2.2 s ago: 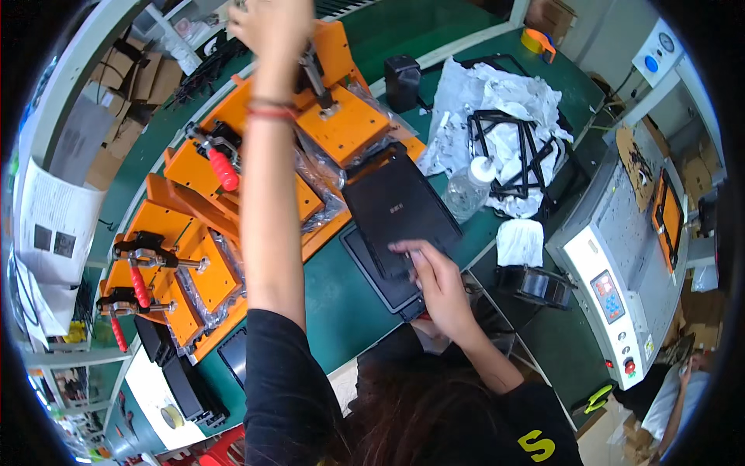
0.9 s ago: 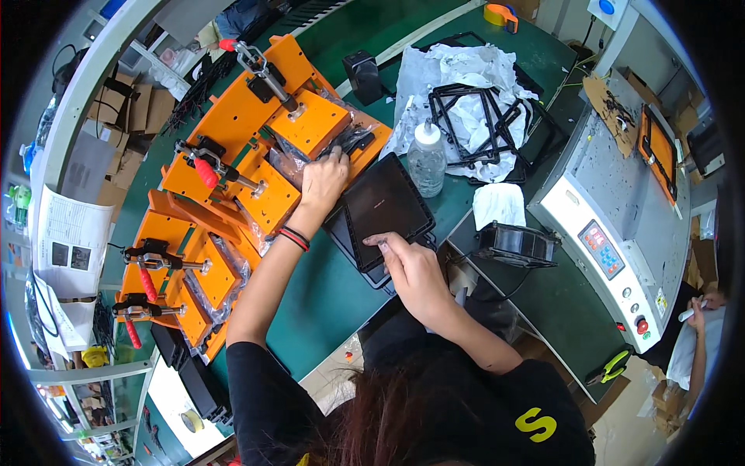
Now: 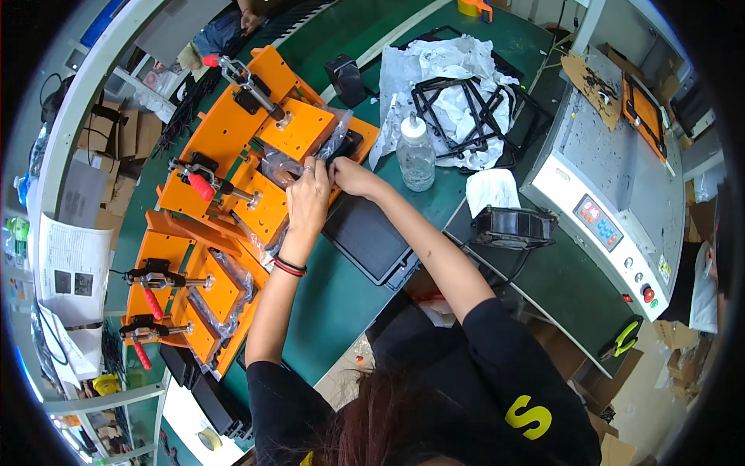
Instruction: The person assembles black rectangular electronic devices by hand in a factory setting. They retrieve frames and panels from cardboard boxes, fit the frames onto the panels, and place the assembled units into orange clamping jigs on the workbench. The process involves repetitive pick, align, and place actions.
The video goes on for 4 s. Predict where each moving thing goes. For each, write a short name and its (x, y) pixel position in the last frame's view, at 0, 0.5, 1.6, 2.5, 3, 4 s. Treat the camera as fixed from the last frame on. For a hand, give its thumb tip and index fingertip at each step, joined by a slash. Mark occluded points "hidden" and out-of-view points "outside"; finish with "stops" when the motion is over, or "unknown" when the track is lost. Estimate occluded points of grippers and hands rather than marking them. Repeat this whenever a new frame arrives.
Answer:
black tablet back shell: hidden hidden (330, 160) (373, 231) stops
left hand: (330, 168)/(318, 163) (328, 160)/(317, 156) (263, 142)/(277, 135) (271, 157)/(250, 148) (123, 26)/outside (471, 137)/(469, 123)
right hand: (330, 171)/(329, 177) (328, 167)/(335, 168) (329, 159)/(336, 160) (402, 253)/(407, 253) (417, 295)/(423, 293) (555, 378)/(550, 370)

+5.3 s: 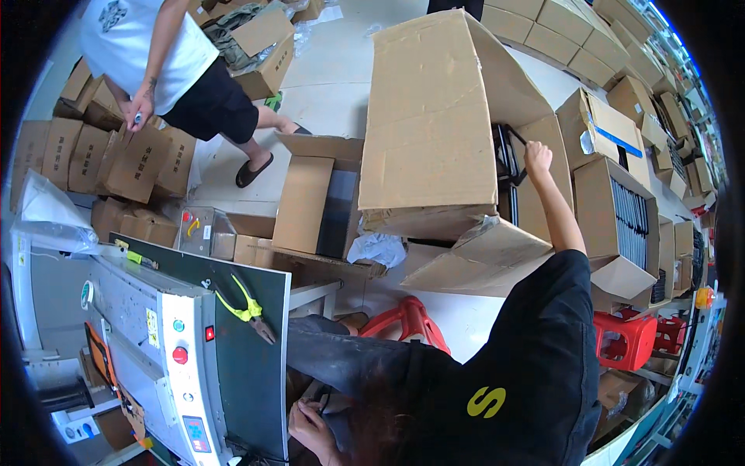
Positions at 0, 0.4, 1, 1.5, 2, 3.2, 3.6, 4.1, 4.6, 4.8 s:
black plastic frame: (514, 155) (545, 87) outside (240, 460) (255, 426) (287, 444) stops
left hand: (299, 403)/(313, 406) (296, 402)/(316, 403) outside/(184, 462) outside/(207, 438) (241, 462)/(227, 403) (296, 439)/(299, 419) (314, 431)/(308, 413) (315, 436)/(310, 415) (302, 435)/(301, 415) (291, 447)/(307, 416)
right hand: (529, 149)/(530, 150) (569, 87)/(565, 89) (275, 452)/(246, 450) (279, 433)/(260, 431) (337, 195)/(337, 191) (381, 223)/(387, 221) (385, 220)/(392, 218) (372, 219)/(380, 214) (376, 224)/(384, 217) (380, 229)/(392, 227)

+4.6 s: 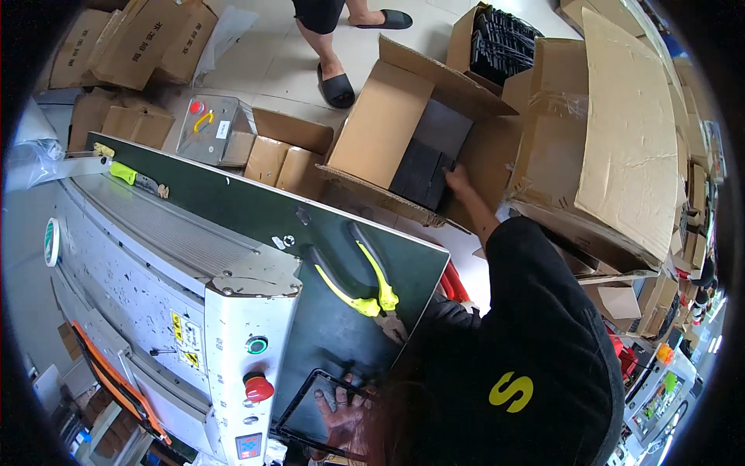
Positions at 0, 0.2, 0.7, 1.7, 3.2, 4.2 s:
black plastic frame: (329, 415) (321, 412) (326, 415) (320, 410) (349, 434) (365, 465)
stack of black panels: (440, 183) (440, 184) (441, 184) (443, 180) (539, 265) outside
left hand: (343, 405)/(344, 383) (322, 413)/(347, 382) (344, 406)/(346, 384) (346, 400)/(342, 379) outside/(310, 398) outside/(350, 433)
right hand: (440, 165)/(448, 160) (443, 172)/(453, 173) (437, 171)/(453, 169) (444, 173)/(456, 175) (570, 283)/(579, 227) (410, 464)/outside

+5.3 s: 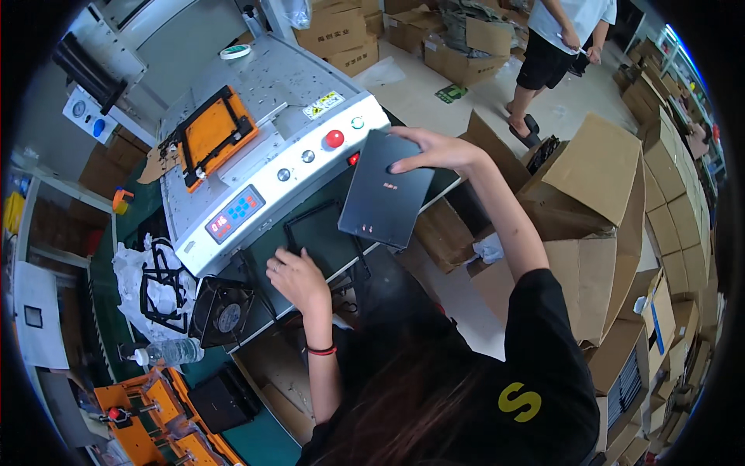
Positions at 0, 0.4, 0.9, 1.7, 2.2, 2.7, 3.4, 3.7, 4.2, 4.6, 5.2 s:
black plastic frame: (305, 259) (258, 296) (288, 285) (252, 223) (380, 104) (216, 129) (208, 122) stops
black plastic frame: (213, 133) (213, 133) (213, 133) (213, 133) (218, 134) (123, 248) (250, 280) (286, 261) (308, 263) (312, 334) (268, 302)
stack of black panels: (387, 189) (368, 225) (359, 214) stops
left hand: (304, 251)/(281, 250) (273, 312)/(271, 310) (252, 310)/(261, 295) (285, 249)/(287, 243) (240, 119)/(174, 131) (154, 249)/(97, 261) (271, 312)/(212, 269) (308, 280)/(243, 247) (264, 336)/(265, 282) (281, 331)/(344, 288) (223, 339)/(271, 260)
right hand: (394, 173)/(380, 146) (361, 209)/(350, 196) (353, 194)/(345, 168) (328, 287)/(311, 264) (415, 134)/(395, 129) (224, 161)/(209, 153) (373, 137)/(361, 117) (383, 152)/(362, 127) (331, 209)/(251, 213) (306, 268)/(291, 266) (379, 272)/(388, 228)

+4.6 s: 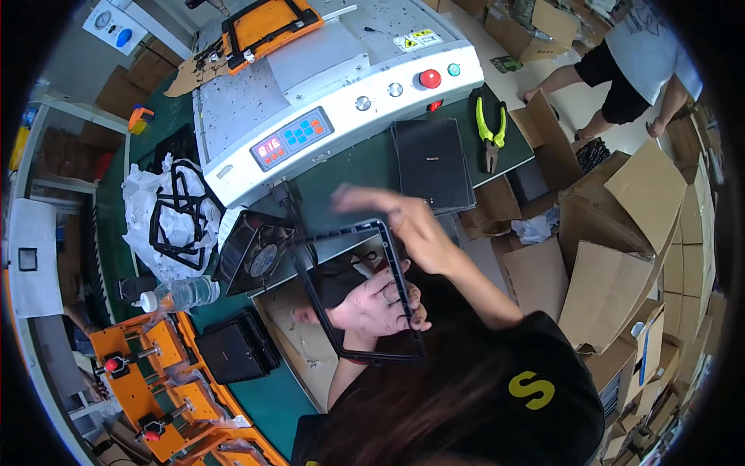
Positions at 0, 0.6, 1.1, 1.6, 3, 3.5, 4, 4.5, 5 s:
black plastic frame: (359, 291) (319, 251) (327, 242) (328, 243) (229, 397) (222, 384) (245, 412) (215, 395) (214, 394)
black panel with logo: hidden (443, 195) (328, 241) (329, 243) (227, 398) (219, 389) (241, 416) (215, 395) (214, 393)
red-handled toggle clamp: (153, 431) (153, 431) (153, 431) (153, 431) (153, 431) (153, 431) (143, 437) (136, 426) (136, 426)
left hand: (327, 285)/(402, 244) (260, 293)/(325, 200) (279, 292)/(327, 198) (307, 274)/(346, 207) (232, 421)/(224, 410) (154, 432)/(141, 442) (101, 418)/(102, 422) outside (218, 436)/(224, 429)
right hand: (384, 219)/(352, 212) (442, 233)/(464, 189) (359, 309)/(350, 245) (351, 296)/(337, 250) (300, 401)/(253, 393) (250, 398)/(241, 400) (263, 421)/(264, 423) (217, 397)/(222, 398) (216, 397)/(222, 394)

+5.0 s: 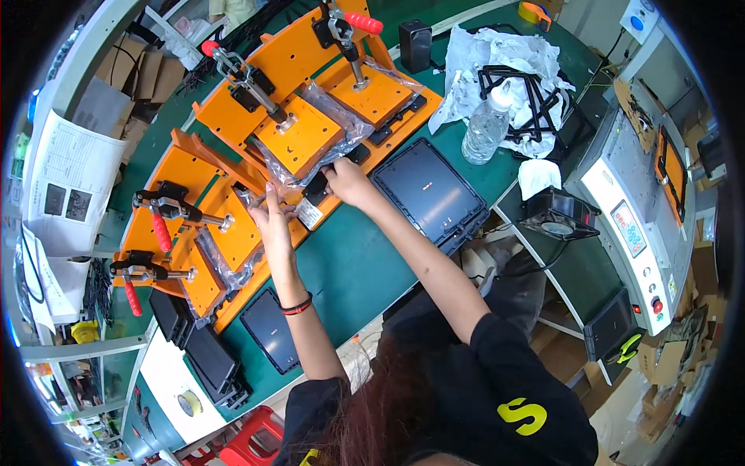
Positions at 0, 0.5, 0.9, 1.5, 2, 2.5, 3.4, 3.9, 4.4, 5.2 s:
black tablet back shell: hidden hidden (332, 171) (378, 256) (373, 263) (369, 282) (421, 194) (436, 196) (430, 201) (430, 201)
red-handled toggle clamp: (232, 65) (232, 65) (232, 65) (232, 65) (260, 97) stops
left hand: (270, 186)/(278, 190) (265, 184)/(275, 177) (249, 151)/(286, 145) (217, 151)/(219, 149) (222, 43)/(243, 38) (359, 203)/(346, 177) (385, 145)/(393, 143) (338, 160)/(342, 149) (535, 345)/(538, 329) (220, 326)/(265, 308)
right hand: (321, 170)/(324, 175) (325, 162)/(322, 166) (334, 163)/(329, 172) (399, 292)/(393, 295) (399, 304)/(394, 316) (398, 313)/(401, 321) (460, 243)/(452, 216) (475, 274)/(468, 255) (583, 331)/(609, 322) (587, 325)/(609, 321)

